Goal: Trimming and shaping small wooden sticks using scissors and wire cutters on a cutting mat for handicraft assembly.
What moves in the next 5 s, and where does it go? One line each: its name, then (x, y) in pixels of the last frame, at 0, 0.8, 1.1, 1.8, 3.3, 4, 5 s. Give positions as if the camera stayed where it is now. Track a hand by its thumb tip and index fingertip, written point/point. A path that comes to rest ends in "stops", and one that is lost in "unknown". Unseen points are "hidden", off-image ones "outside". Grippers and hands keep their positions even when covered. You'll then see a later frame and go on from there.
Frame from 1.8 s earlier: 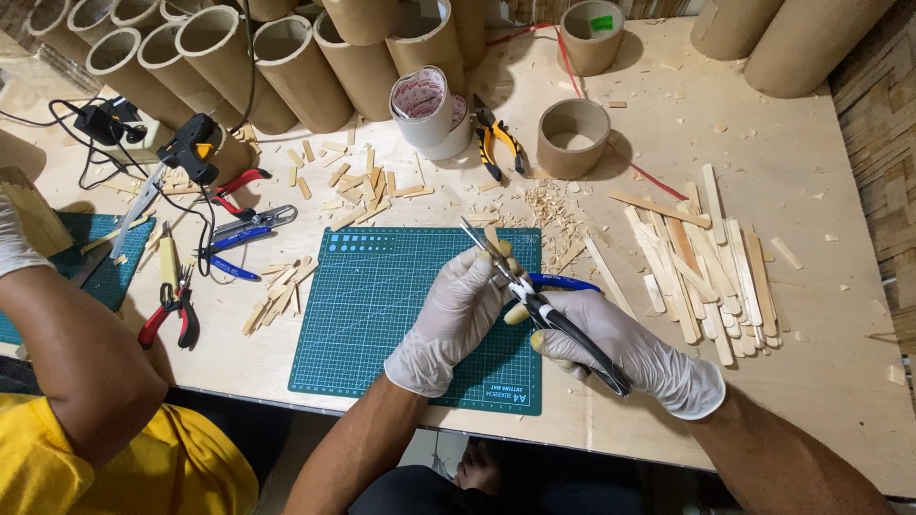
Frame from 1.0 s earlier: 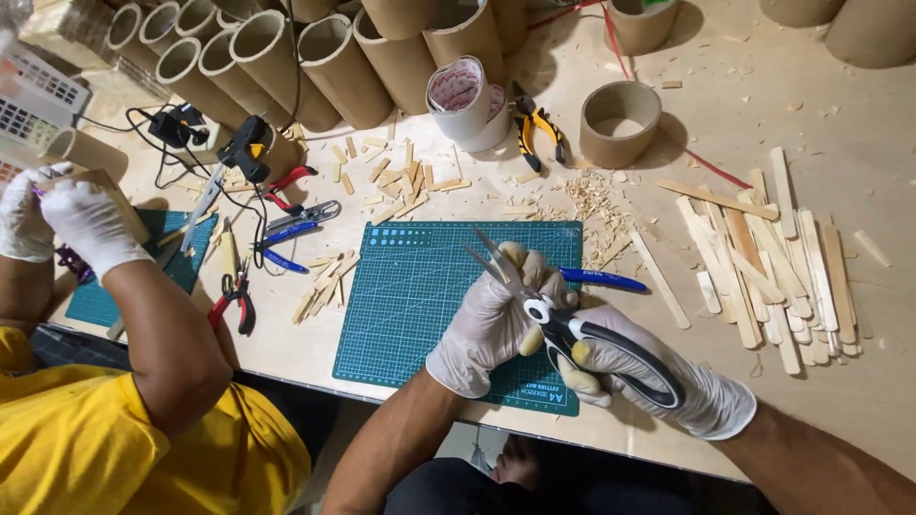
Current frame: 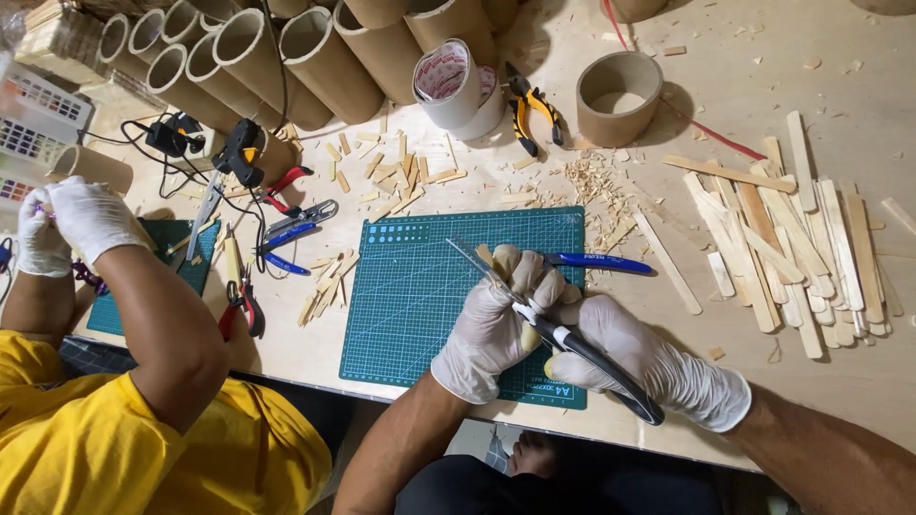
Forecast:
black and white scissors: (528, 312) (552, 360) (626, 211) (613, 232) (612, 222) (581, 281) (630, 224)
short wooden stick piece: (488, 259) (456, 241) (535, 270) (576, 277) (575, 285) hidden (566, 259)
left hand: (514, 267)/(496, 286) (473, 250)/(472, 252) (542, 267)/(546, 270) (580, 273)/(580, 282) (570, 259)/(561, 246) (587, 270)/(584, 266) (566, 272)/(552, 243)
right hand: (537, 348)/(546, 343) (635, 431)/(546, 394) (573, 280)/(581, 229) (577, 284)/(584, 228) (580, 302)/(593, 229) (583, 290)/(583, 233) (591, 259)/(615, 194)

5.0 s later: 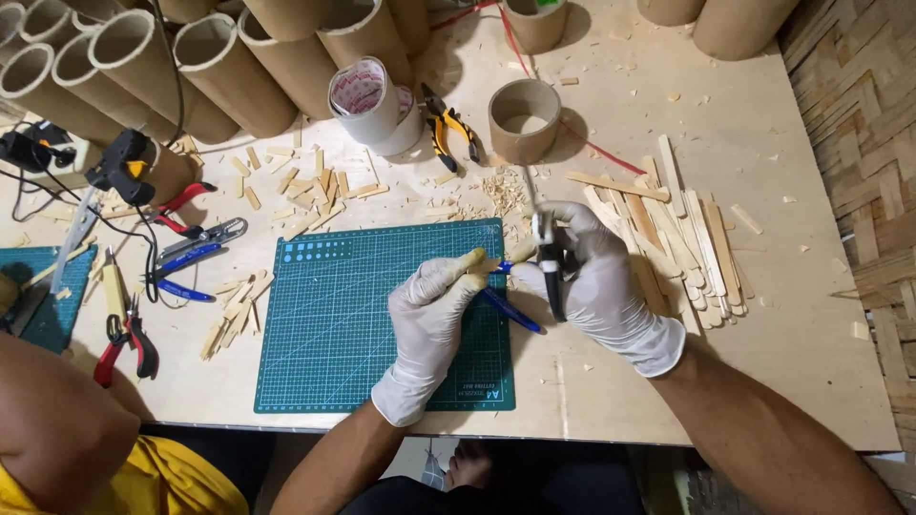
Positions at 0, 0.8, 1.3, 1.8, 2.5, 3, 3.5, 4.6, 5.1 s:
black and white scissors: (542, 232) (542, 220) (503, 257) (554, 204) (517, 231) (583, 177) (541, 210) (493, 281) (487, 282)
short wooden stick piece: (488, 266) (514, 291) (495, 279) (520, 277) (517, 276) (494, 258) (500, 274) (430, 246) (434, 247)
left hand: (489, 279)/(474, 252) (525, 291)/(506, 275) (521, 293)/(505, 266) (518, 281)/(514, 287) (515, 283)/(507, 266) (481, 265)/(480, 261) (498, 265)/(487, 243) (435, 245)/(435, 257) (441, 247)/(440, 258)
right hand: (511, 266)/(528, 205) (508, 293)/(525, 230) (511, 302)/(506, 237) (521, 265)/(541, 226) (500, 296)/(514, 239) (537, 231)/(562, 204) (501, 274)/(517, 222) (486, 347)/(480, 296) (477, 354)/(475, 299)

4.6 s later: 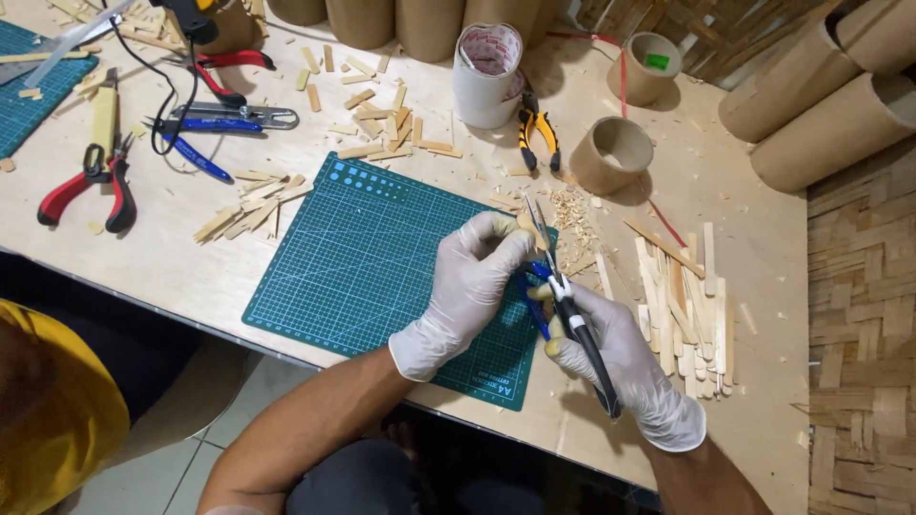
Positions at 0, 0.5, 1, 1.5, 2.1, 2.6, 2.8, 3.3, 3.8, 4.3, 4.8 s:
black and white scissors: (560, 288) (555, 287) (553, 287) (544, 291) stops
left hand: (538, 232)/(531, 243) (540, 237)/(534, 246) (537, 239)/(534, 250) (536, 241)/(533, 250) (531, 237)/(529, 251) (528, 243)/(528, 254) (529, 242)/(531, 255) (526, 245)/(530, 253) (542, 234)/(537, 247) (553, 246)/(546, 257) (553, 251)/(548, 259)
right hand: (537, 346)/(532, 296) (528, 350)/(527, 297) (528, 340)/(530, 297) (518, 336)/(529, 300) (519, 342)/(515, 296) (523, 334)/(522, 302) (527, 331)/(528, 301) (515, 330)/(528, 301) (524, 314)/(549, 276) (512, 327)/(544, 280) (527, 328)/(541, 284)

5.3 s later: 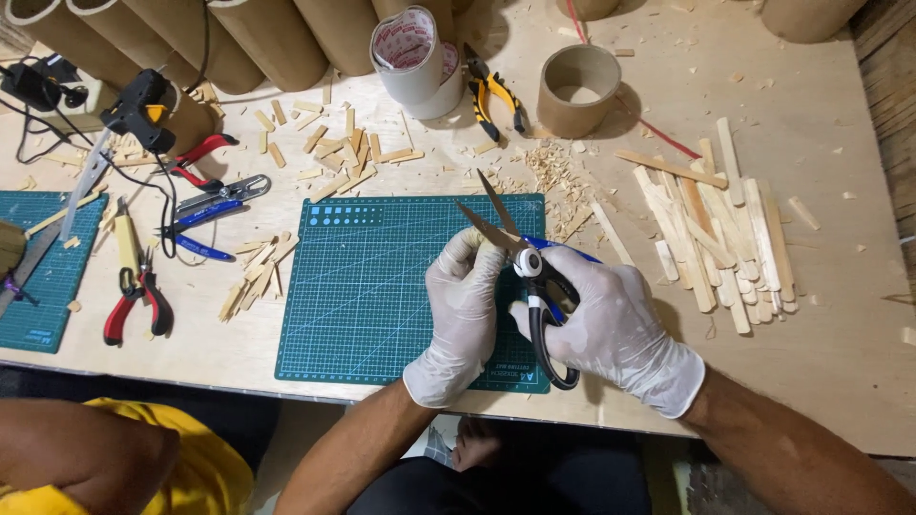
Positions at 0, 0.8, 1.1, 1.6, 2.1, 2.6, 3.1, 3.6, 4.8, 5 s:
black and white scissors: (528, 263) (522, 249) (529, 266) (548, 263) (558, 257) (546, 251) (545, 252) (541, 253) stops
short wooden stick piece: (497, 236) (492, 210) (472, 204) (506, 214) (514, 219) (512, 212) (511, 212) (510, 213) (501, 213) (499, 213)
left hand: (515, 229)/(516, 239) (508, 221)/(509, 229) (487, 217)/(491, 224) (521, 229)/(518, 233) (523, 233)/(523, 239) (520, 224)/(522, 226) (514, 224)/(515, 227) (514, 223)/(513, 231) (500, 227)/(502, 235) (502, 229)/(502, 237)
right hand: (526, 304)/(524, 267) (497, 305)/(516, 275) (521, 335)/(513, 300) (544, 315)/(529, 283) (557, 317)/(547, 285) (541, 305)/(539, 286) (536, 314)/(547, 299) (528, 317)/(533, 295) (534, 304)/(533, 279) (529, 306)/(530, 282)

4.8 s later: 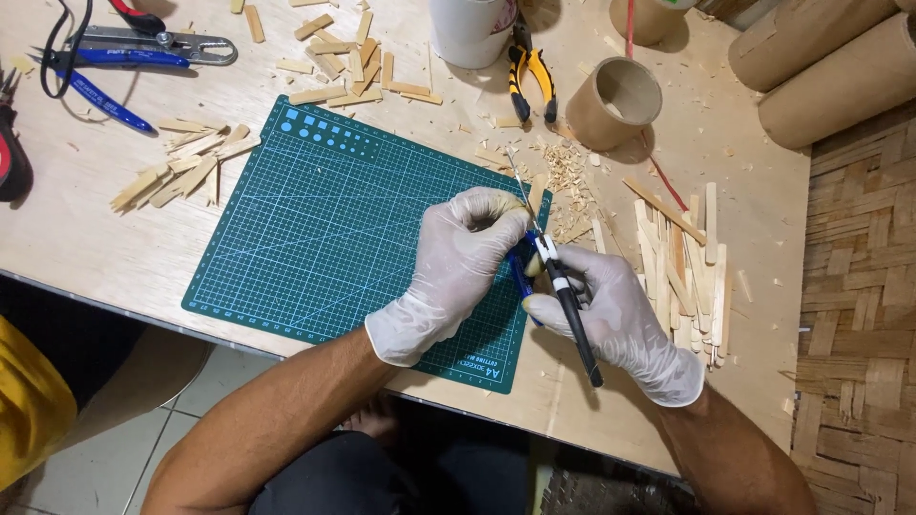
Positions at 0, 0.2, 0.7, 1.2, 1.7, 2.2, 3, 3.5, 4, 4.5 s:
black and white scissors: (547, 250) (544, 249) (553, 243) (563, 248) (656, 191) (620, 176) (594, 212) (586, 207) (553, 235) (579, 222)
short wooden stick piece: (535, 197) (533, 197) (532, 198) (541, 196) (517, 168) (532, 196) (529, 207) (530, 208) (530, 202) (530, 196)
left hand: (528, 212)/(528, 221) (529, 215)/(527, 224) (539, 216)/(535, 223) (542, 217)/(534, 224) (525, 190)/(520, 195) (540, 218)/(536, 214) (533, 204)/(526, 198) (534, 209)/(525, 202) (548, 213)/(537, 203) (542, 204)/(529, 191)
right hand: (526, 302)/(528, 276) (522, 302)/(527, 278) (526, 304)/(517, 277) (553, 324)/(539, 267) (569, 250)/(604, 207) (543, 216)/(584, 169) (545, 222)/(595, 171) (536, 218)/(585, 167) (535, 216)/(577, 181) (547, 216)/(612, 166)

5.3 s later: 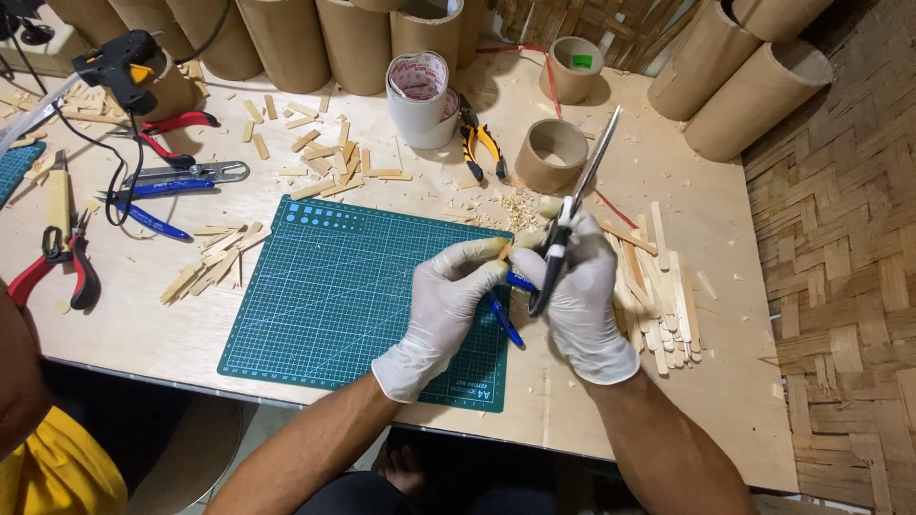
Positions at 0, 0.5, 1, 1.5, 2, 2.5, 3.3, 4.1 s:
black and white scissors: (567, 215) (537, 220) (565, 206) (520, 225) (517, 233) (568, 202) (524, 231) (602, 182)
short wooden stick piece: (505, 250) (505, 275) (518, 267) (504, 264) (492, 261) (520, 266) (502, 266) (475, 243)
left hand: (512, 265)/(500, 241) (508, 275)/(497, 239) (515, 276)/(512, 262) (515, 265)/(496, 237) (500, 257)/(494, 251) (517, 285)/(519, 263) (507, 275)/(501, 261) (471, 240)/(466, 223)
right hand: (506, 250)/(541, 214) (509, 291)/(513, 253) (512, 257)/(534, 223) (492, 278)/(511, 237) (492, 282)/(503, 238) (520, 256)/(537, 226) (493, 274)/(515, 232) (555, 220)/(584, 190)

